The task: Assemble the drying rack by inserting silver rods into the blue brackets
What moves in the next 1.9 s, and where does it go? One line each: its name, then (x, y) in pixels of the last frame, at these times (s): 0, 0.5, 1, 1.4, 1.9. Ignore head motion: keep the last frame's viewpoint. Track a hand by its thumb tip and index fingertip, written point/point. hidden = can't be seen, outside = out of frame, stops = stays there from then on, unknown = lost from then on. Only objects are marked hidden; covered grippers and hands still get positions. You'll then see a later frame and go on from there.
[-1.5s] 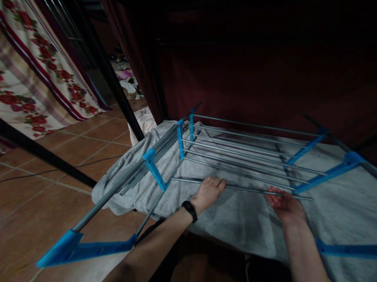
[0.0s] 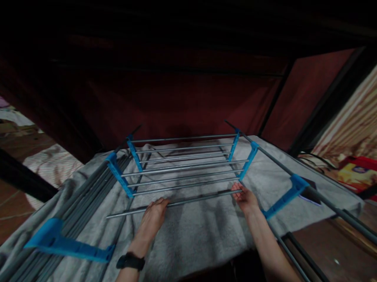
silver metal rod: (181, 202) (186, 203) (198, 195) (195, 197) (201, 196)
left hand: (163, 208)/(171, 204) (179, 206)/(184, 204) (152, 206)/(155, 204) (145, 211)/(147, 208) (150, 211)/(156, 204)
right hand: (238, 187)/(240, 185) (228, 188)/(229, 187) (238, 188)/(239, 187) (232, 189)/(233, 188) (224, 192)/(224, 190)

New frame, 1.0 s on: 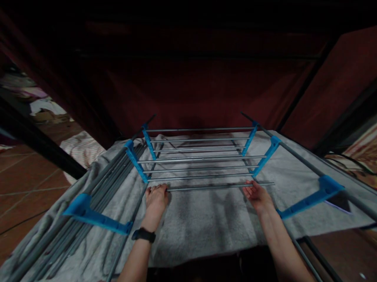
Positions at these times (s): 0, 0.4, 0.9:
left hand: (165, 192)/(168, 190) (158, 196)/(160, 193) (163, 196)/(169, 191)
right hand: (251, 184)/(252, 182) (244, 185)/(246, 184) (235, 186)/(235, 184)

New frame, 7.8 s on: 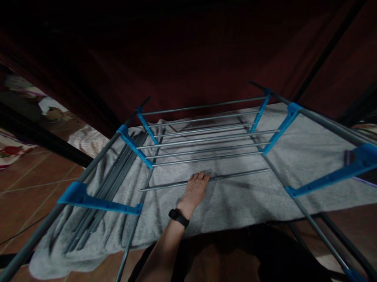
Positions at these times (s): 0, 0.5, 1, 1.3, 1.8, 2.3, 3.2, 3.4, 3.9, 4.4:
silver metal rod: (206, 179) (209, 179) (210, 180) (207, 180) (211, 180) (214, 179) (220, 173) (221, 174) (222, 175) (216, 174)
left hand: (200, 184)/(209, 178) (201, 184)/(210, 179) (204, 186)/(213, 181) (205, 185)/(211, 182) (207, 185)/(212, 183) (208, 184)/(213, 181) (194, 181)/(198, 179) (194, 182)/(198, 179) (195, 183)/(198, 180) (177, 180)/(182, 178)

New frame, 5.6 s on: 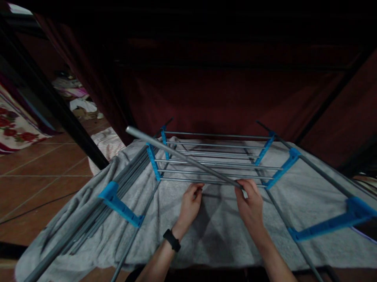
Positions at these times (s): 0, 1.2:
silver metal rod: (206, 168) (217, 186)
left hand: (199, 192)/(204, 186) (170, 193)/(180, 185)
right hand: (239, 189)/(235, 184) (227, 185)/(225, 183)

